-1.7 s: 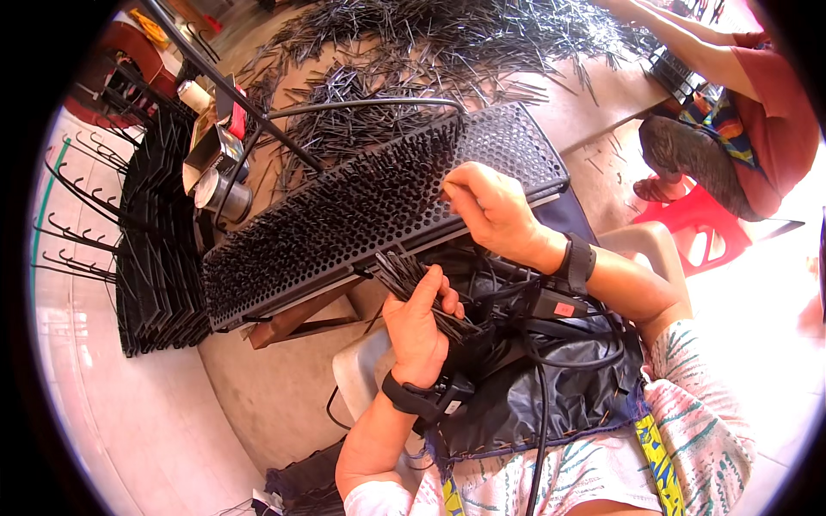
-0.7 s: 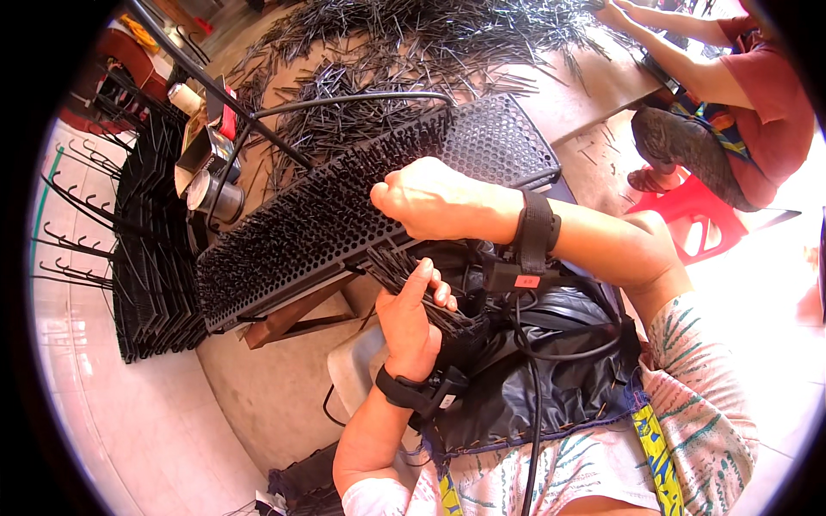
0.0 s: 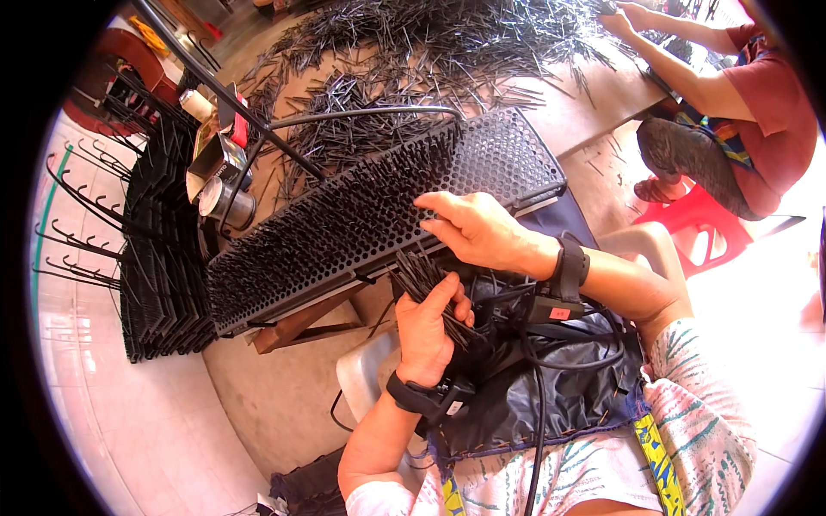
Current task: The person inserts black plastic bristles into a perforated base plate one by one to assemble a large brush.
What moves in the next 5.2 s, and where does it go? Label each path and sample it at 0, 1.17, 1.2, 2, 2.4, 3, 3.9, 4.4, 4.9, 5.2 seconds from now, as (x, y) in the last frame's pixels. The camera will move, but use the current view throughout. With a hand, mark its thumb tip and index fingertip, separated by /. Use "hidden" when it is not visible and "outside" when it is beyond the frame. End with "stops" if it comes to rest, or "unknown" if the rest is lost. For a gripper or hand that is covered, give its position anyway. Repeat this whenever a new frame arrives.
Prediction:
single black plastic bristle: hidden (461, 259) (461, 258) (426, 202) hidden hidden hidden hidden hidden hidden
single black plastic bristle: hidden hidden hidden hidden hidden hidden hidden (460, 272) (469, 170) (455, 149)
left hand: (457, 281)/(453, 281) (467, 279)/(470, 278) (467, 279)/(469, 278) (459, 283)/(458, 277) (456, 282)/(454, 278) (464, 281)/(460, 276) (464, 274)/(462, 270) (473, 283)/(471, 274) (470, 288)/(468, 279) (459, 286)/(458, 278)
right hand: (427, 226)/(419, 200) (462, 241)/(461, 238) (462, 239)/(461, 237) (438, 191)/(439, 183) (426, 219)/(420, 210) (449, 213)/(418, 186) (427, 186)/(386, 170) (464, 259)/(462, 255) (486, 155)/(485, 153) (469, 137)/(470, 128)

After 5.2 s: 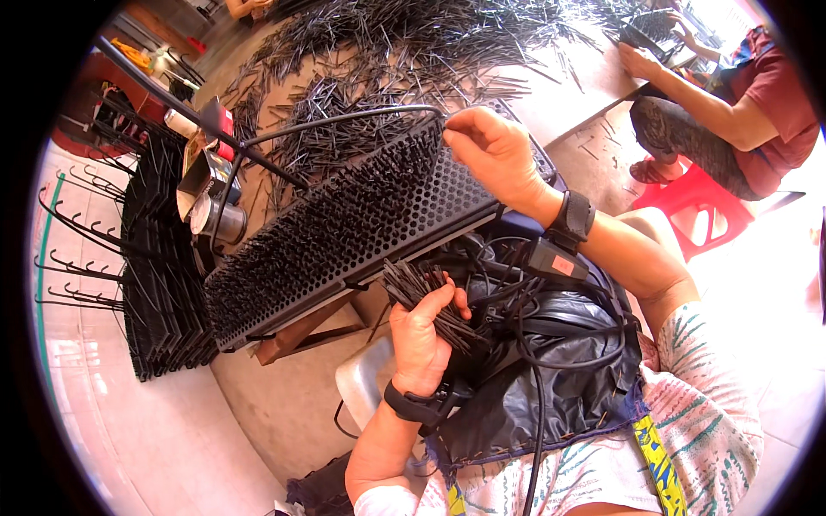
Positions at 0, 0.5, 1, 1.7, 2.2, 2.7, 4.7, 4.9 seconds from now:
single black plastic bristle: (436, 150) (418, 177) hidden hidden hidden hidden hidden hidden
right hand: (449, 136)/(450, 127) (427, 162)/(426, 154) (438, 201)/(439, 189) (461, 159)/(464, 151) (421, 168)/(419, 160) (422, 195)/(421, 185) (419, 168)/(419, 165) (423, 186)/(424, 177)

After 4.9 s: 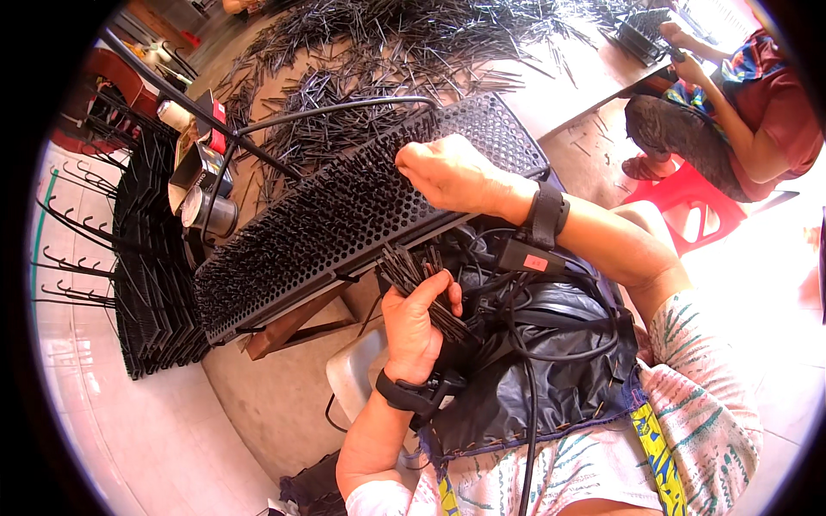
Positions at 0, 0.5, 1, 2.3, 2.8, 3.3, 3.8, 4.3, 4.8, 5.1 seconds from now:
single black plastic bristle: hidden hidden hidden (456, 277) (432, 178) hidden hidden hidden hidden hidden
single black plastic bristle: hidden hidden hidden hidden hidden hidden hidden hidden (436, 266) (416, 174)
left hand: (448, 279)/(443, 276) (447, 277)/(444, 275) (442, 275)/(441, 273) (451, 279)/(455, 269) (431, 273)/(430, 269) (437, 275)/(433, 268) (435, 277)/(431, 270) (434, 275)/(429, 268) (433, 274)/(432, 267) (424, 272)/(426, 266)
right hand: (405, 176)/(406, 168) (426, 182)/(420, 173) (413, 185)/(406, 170) (459, 251)/(461, 254) (447, 154)/(450, 153) (410, 172)/(410, 166) (397, 182)/(403, 175) (406, 187)/(407, 178) (431, 241)/(432, 238) (428, 153)/(432, 148)

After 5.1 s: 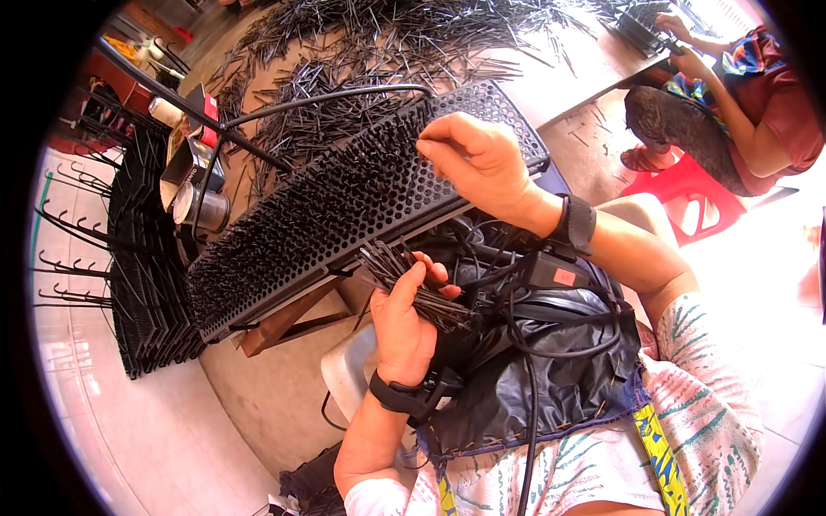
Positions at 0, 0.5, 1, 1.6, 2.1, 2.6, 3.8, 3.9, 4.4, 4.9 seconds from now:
single black plastic bristle: hidden hidden hidden hidden (433, 260) (437, 127) hidden hidden hidden hidden
right hand: (423, 143)/(427, 138) (417, 191)/(399, 178) (430, 229)/(428, 218) (405, 189)/(398, 177) (430, 246)/(430, 240) (453, 106)/(456, 103) (415, 166)/(408, 156) (415, 170)/(411, 153) (430, 250)/(430, 248) (441, 235)/(438, 232)

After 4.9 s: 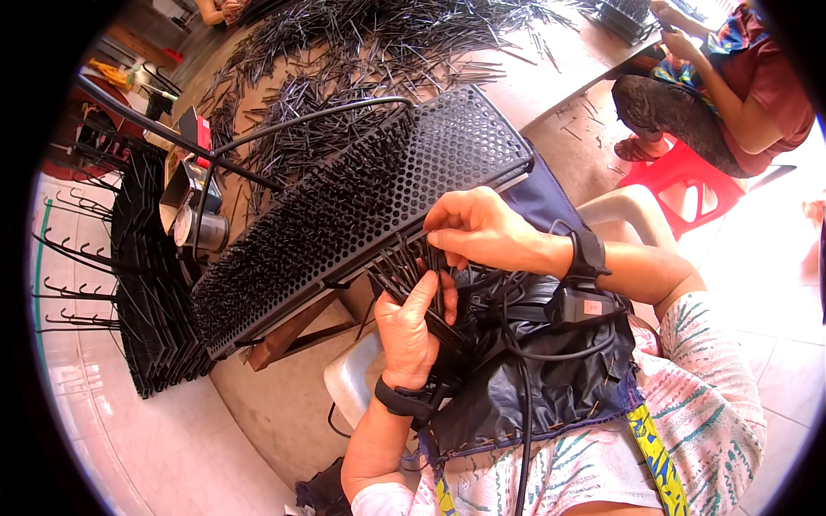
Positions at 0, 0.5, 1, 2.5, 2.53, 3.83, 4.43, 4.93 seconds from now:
bundle of black plastic bristles: (418, 290) (418, 288) (421, 287) (431, 310) stops
single black plastic bristle: (434, 261) (443, 272) (452, 240) (414, 157) (414, 157) hidden hidden hidden
left hand: (433, 273)/(433, 265) (434, 273)/(436, 265) (437, 267)/(439, 263) (458, 301)/(463, 295) (457, 301)/(463, 295) (457, 299)/(458, 292) stops
right hand: (434, 240)/(432, 237) (441, 243)/(445, 244) (459, 197)/(462, 200) (431, 132)/(430, 131) (430, 131)/(429, 130) (389, 164)/(394, 159) (390, 170)/(395, 161) (411, 178)/(403, 168)

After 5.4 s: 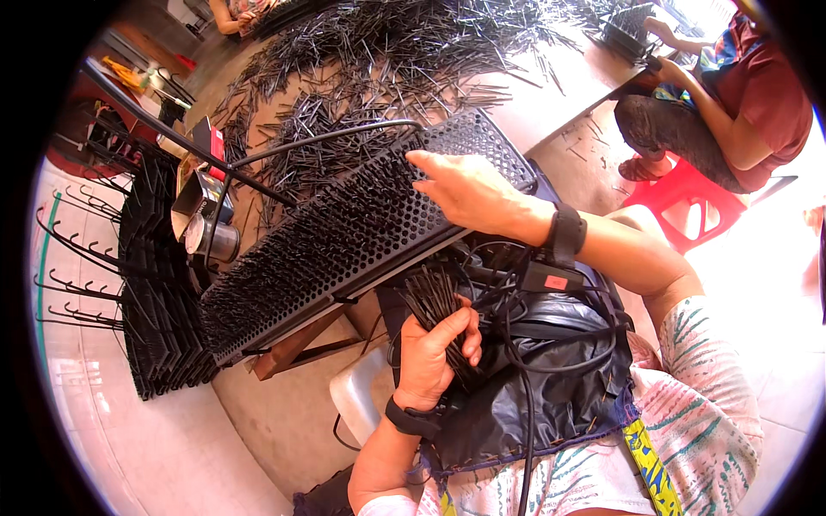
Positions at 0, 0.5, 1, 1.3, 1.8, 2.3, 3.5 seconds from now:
bundle of black plastic bristles: (443, 320) (442, 314) (427, 313) (429, 312) (421, 313) (422, 315) (427, 309)
single black plastic bristle: hidden hidden hidden (449, 290) (434, 170) hidden hidden
left hand: (465, 312)/(465, 304) (464, 305)/(466, 297) (449, 308)/(453, 297) (453, 302)/(456, 294) (440, 298)/(439, 295) (442, 302)/(443, 297) (448, 295)/(449, 292)
right hand: (425, 190)/(417, 167) (439, 188)/(434, 169) (440, 279)/(431, 259) (449, 273)/(446, 264) (450, 149)/(451, 139) (422, 183)/(416, 180) (454, 156)/(457, 154)

